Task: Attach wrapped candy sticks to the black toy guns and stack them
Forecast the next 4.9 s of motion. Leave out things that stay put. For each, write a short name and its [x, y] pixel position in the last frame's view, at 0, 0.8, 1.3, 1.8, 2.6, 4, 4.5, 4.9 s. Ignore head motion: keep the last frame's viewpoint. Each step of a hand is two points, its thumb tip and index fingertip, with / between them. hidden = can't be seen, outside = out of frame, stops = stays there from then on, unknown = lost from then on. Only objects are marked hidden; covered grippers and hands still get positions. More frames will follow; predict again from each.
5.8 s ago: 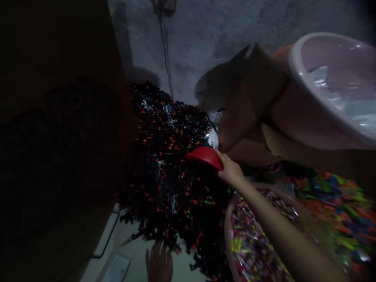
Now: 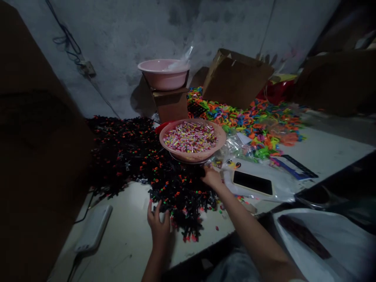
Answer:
left hand: [166, 210]/[161, 202] [162, 195]/[157, 190] [178, 228]/[168, 215] [208, 246]/[209, 231] [228, 221]/[218, 206] [238, 222]/[234, 210] [240, 223]/[241, 209] [241, 220]/[239, 207]
right hand: [202, 178]/[202, 167] [226, 202]/[222, 197] [231, 200]/[229, 199] [249, 215]/[246, 212] [257, 215]/[251, 208] [245, 183]/[243, 178] [247, 214]/[243, 204] [250, 211]/[247, 201]

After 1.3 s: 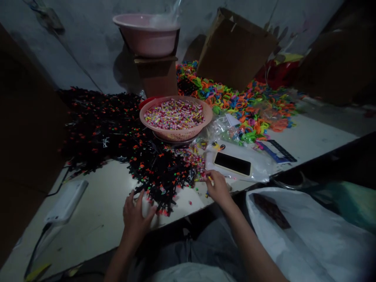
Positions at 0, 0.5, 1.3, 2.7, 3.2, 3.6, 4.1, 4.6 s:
left hand: [150, 203]/[142, 192] [176, 219]/[179, 206] [199, 198]/[193, 184] [208, 199]/[208, 187] [211, 199]/[214, 187] [212, 197]/[213, 185] [219, 193]/[220, 180] [220, 191]/[222, 183]
right hand: [205, 179]/[204, 178] [220, 192]/[219, 189] [228, 193]/[224, 186] [222, 163]/[221, 159] [219, 192]/[218, 183] [223, 189]/[222, 181] [223, 188]/[224, 185] [229, 175]/[228, 175]

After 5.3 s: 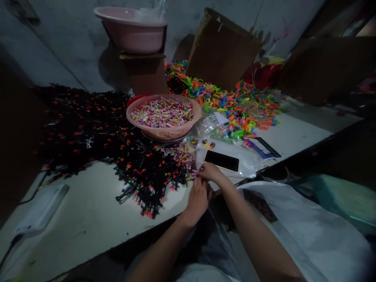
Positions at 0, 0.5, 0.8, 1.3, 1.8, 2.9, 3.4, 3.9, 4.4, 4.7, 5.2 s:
handful of small colorful plastic bits: hidden hidden hidden [211, 178] [209, 181] [208, 179] [209, 177] [198, 181] [196, 183] [194, 189] [195, 187]
left hand: [209, 190]/[210, 179] [210, 190]/[210, 180] [209, 190]/[209, 179] [209, 187]/[204, 173] [211, 185]/[201, 168] [208, 183]/[207, 168] [210, 180]/[209, 168] [190, 167]/[192, 162] [200, 211]/[207, 212] [201, 201]/[209, 200] [198, 201]/[208, 196]
right hand: [197, 173]/[200, 174] [193, 180]/[193, 174] [187, 177]/[184, 171] [227, 183]/[221, 178] [229, 181]/[226, 174] [213, 171]/[210, 166] [217, 167]/[209, 167] [202, 169]/[197, 168] [192, 181]/[188, 180] [188, 192]/[187, 189] [200, 168]/[195, 168]

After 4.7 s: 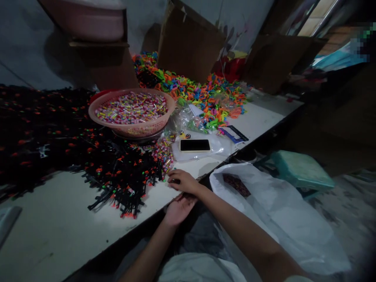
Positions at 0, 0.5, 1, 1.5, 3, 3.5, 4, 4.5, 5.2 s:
handful of small colorful plastic bits: [176, 183] [178, 181] [176, 185] [175, 198] [169, 221] outside hidden hidden outside
left hand: [184, 192]/[190, 190] [181, 193]/[190, 187] [179, 192]/[187, 187] [175, 194]/[180, 185] [170, 211]/[173, 207] [124, 276]/[131, 273] unknown
right hand: [169, 187]/[168, 184] [179, 161]/[175, 162] [172, 176]/[169, 179] [174, 184]/[168, 194] [184, 192]/[173, 215] [146, 226]/[143, 251] outside outside outside

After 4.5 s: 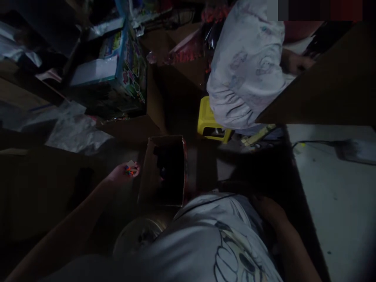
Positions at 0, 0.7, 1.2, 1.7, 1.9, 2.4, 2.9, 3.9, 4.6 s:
handful of small colorful plastic bits: [132, 170] [148, 253] outside outside hidden hidden hidden hidden hidden
right hand: [251, 195]/[252, 200] [266, 272]/[267, 261] outside [124, 281]/[126, 276] outside unknown

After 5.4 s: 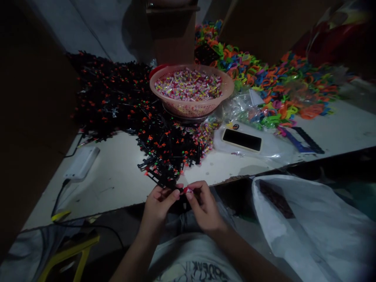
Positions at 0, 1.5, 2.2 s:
black toy gun with orange tip: [173, 189] [104, 173] [100, 170]
wrapped candy stick: [187, 190] hidden [83, 192]
black toy gun with orange tip: hidden [146, 164] [139, 172]
left hand: [180, 191]/[177, 184] [111, 178]/[101, 176] [141, 179]/[139, 175]
right hand: [189, 193]/[188, 190] [206, 168]/[197, 161] [206, 166]/[204, 166]

